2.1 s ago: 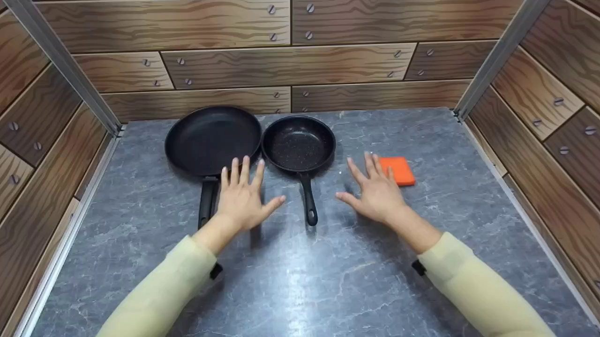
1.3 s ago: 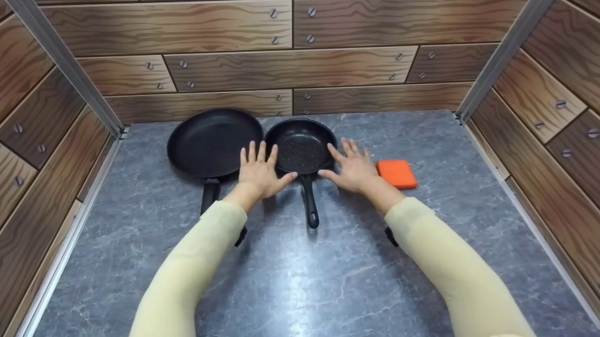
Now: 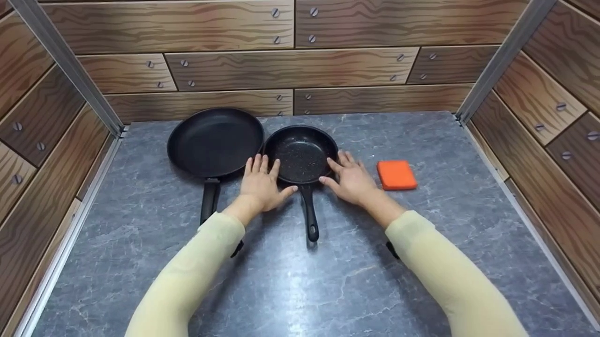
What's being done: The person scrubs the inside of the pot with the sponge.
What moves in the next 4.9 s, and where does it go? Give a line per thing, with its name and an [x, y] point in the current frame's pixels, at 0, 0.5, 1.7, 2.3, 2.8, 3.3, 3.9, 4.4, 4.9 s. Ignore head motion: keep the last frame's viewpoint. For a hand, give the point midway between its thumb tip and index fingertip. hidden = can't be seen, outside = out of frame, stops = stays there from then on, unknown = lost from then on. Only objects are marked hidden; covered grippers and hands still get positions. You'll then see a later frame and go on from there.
small black speckled frying pan: [301, 157] [301, 162] [299, 177] [297, 183] stops
left hand: [296, 177] [294, 181] [290, 196] [289, 204] [287, 207] [295, 209] [304, 231] stops
right hand: [333, 173] [332, 178] [331, 194] [330, 201] [330, 205] unknown

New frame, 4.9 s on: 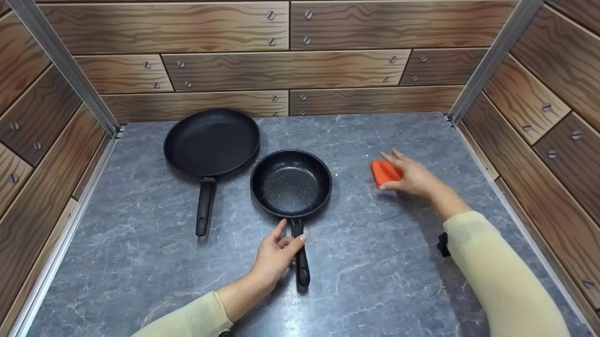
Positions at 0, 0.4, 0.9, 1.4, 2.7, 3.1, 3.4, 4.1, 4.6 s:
orange sponge: [388, 173] [388, 174] [389, 173] [381, 168] [319, 187] [319, 189] [317, 191] [311, 197] [307, 199]
right hand: [386, 174] [389, 178] [392, 179] [382, 174] [323, 195] [327, 197] [325, 199] [319, 206] [317, 208]

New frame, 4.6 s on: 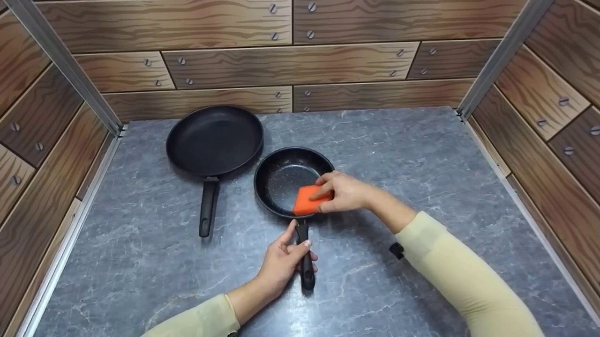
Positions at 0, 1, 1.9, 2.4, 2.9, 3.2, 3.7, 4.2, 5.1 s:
orange sponge: [312, 199] [301, 202] [289, 202] [281, 200] [271, 197] [268, 193] [265, 188] [265, 185] [265, 178]
right hand: [322, 207] [312, 211] [299, 211] [291, 209] [281, 205] [276, 200] [273, 195] [274, 194] [274, 190]

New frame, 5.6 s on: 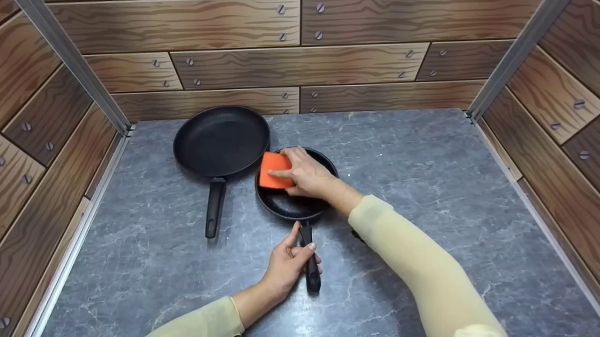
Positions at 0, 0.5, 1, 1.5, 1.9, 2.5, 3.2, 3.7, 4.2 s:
orange sponge: [277, 171] [281, 167] [292, 163] [302, 161] [307, 161] [317, 163] [324, 165] [326, 171] [326, 176]
right hand: [287, 185] [291, 182] [302, 177] [312, 176] [316, 177] [325, 178] [333, 181] [334, 185] [334, 188]

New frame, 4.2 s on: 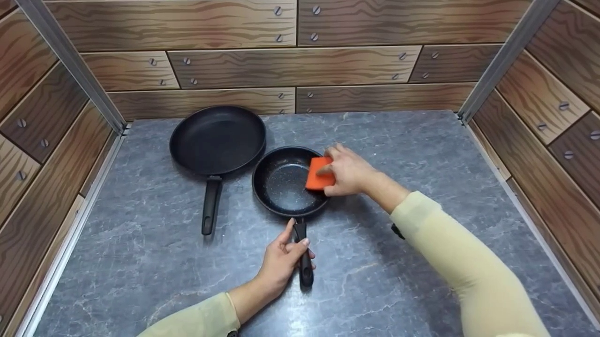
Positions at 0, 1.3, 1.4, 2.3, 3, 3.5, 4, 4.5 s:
orange sponge: [322, 174] [320, 190] [320, 191] [313, 197] [301, 202] [291, 202] [281, 197] [276, 187]
right hand: [329, 186] [328, 198] [328, 199] [322, 204] [310, 209] [302, 210] [292, 206] [285, 197]

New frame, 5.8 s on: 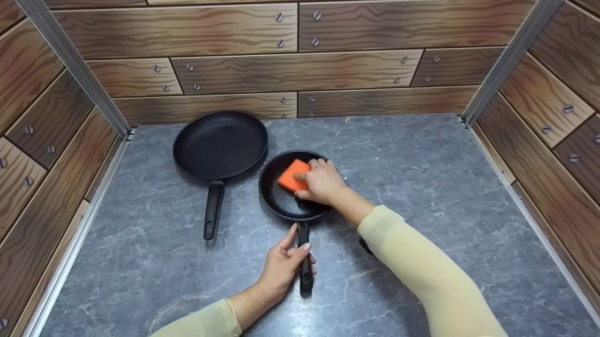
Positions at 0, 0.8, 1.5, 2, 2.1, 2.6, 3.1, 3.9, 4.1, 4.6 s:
orange sponge: [296, 177] [308, 179] [308, 188] [307, 192] [306, 193] [304, 196] [299, 200] [286, 194] [284, 191] [283, 185]
right hand: [303, 189] [316, 192] [318, 201] [318, 206] [318, 206] [314, 209] [310, 211] [297, 205] [295, 203] [294, 196]

